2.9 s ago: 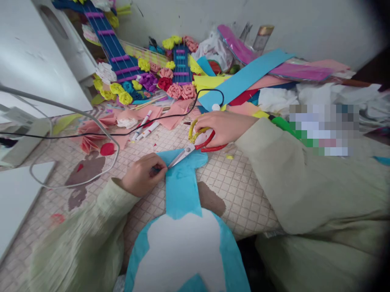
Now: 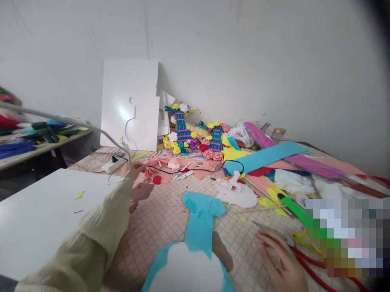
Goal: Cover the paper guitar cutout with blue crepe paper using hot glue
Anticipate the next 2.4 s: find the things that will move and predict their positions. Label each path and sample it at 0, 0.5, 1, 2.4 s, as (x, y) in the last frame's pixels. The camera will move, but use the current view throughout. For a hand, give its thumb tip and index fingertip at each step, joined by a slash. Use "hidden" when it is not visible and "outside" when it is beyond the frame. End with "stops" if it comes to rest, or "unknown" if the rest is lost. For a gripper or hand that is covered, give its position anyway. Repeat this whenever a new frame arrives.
blue and white paper guitar cutout: (195, 254) (195, 254) (195, 254) (210, 237)
left hand: (149, 165)/(147, 169) (152, 147)/(148, 150) (184, 173)/(182, 175) (194, 171)/(188, 162)
right hand: (263, 249)/(259, 239) (258, 242)/(253, 238) (259, 261)/(254, 257) (249, 247)/(240, 235)

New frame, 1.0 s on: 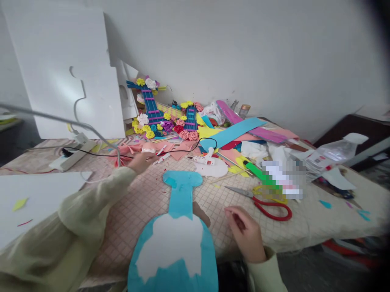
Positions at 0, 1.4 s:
blue and white paper guitar cutout: (177, 230) (189, 209)
left hand: (159, 157)/(158, 159) (169, 153)/(162, 145)
right hand: (229, 215)/(225, 213) (221, 207)/(215, 200)

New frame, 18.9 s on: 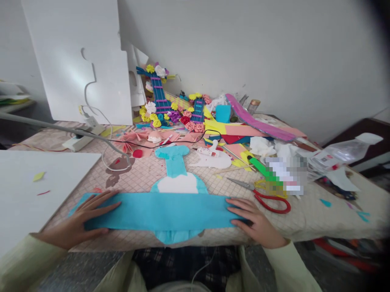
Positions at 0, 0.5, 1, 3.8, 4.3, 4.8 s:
long blue crepe paper strip: (166, 211) (166, 212) (159, 208) (183, 205) (183, 207) (182, 210)
small blue crepe paper piece: hidden hidden hidden (179, 169) (177, 153) (180, 154)
right hand: (234, 223)/(226, 211) (240, 231)/(226, 218) (237, 201)/(233, 194) (244, 244)/(238, 235) unknown

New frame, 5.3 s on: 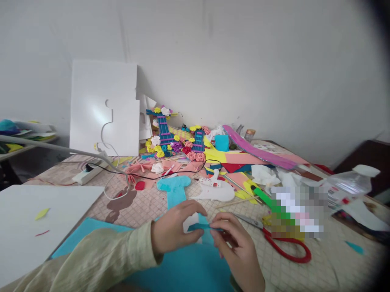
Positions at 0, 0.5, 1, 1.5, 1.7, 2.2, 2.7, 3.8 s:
left hand: (199, 232)/(208, 218) (202, 237)/(201, 228) (203, 234)/(206, 219) (205, 236)/(209, 231) (206, 234)/(205, 236) (200, 222)/(197, 227) (204, 230)/(204, 232) (200, 227)/(198, 234)
right hand: (215, 232)/(210, 229) (221, 245)/(216, 241) (216, 234)/(215, 228) (210, 234)/(205, 226) (210, 233)/(205, 227) (213, 224)/(212, 231) (211, 231)/(207, 225) (208, 229)/(205, 226)

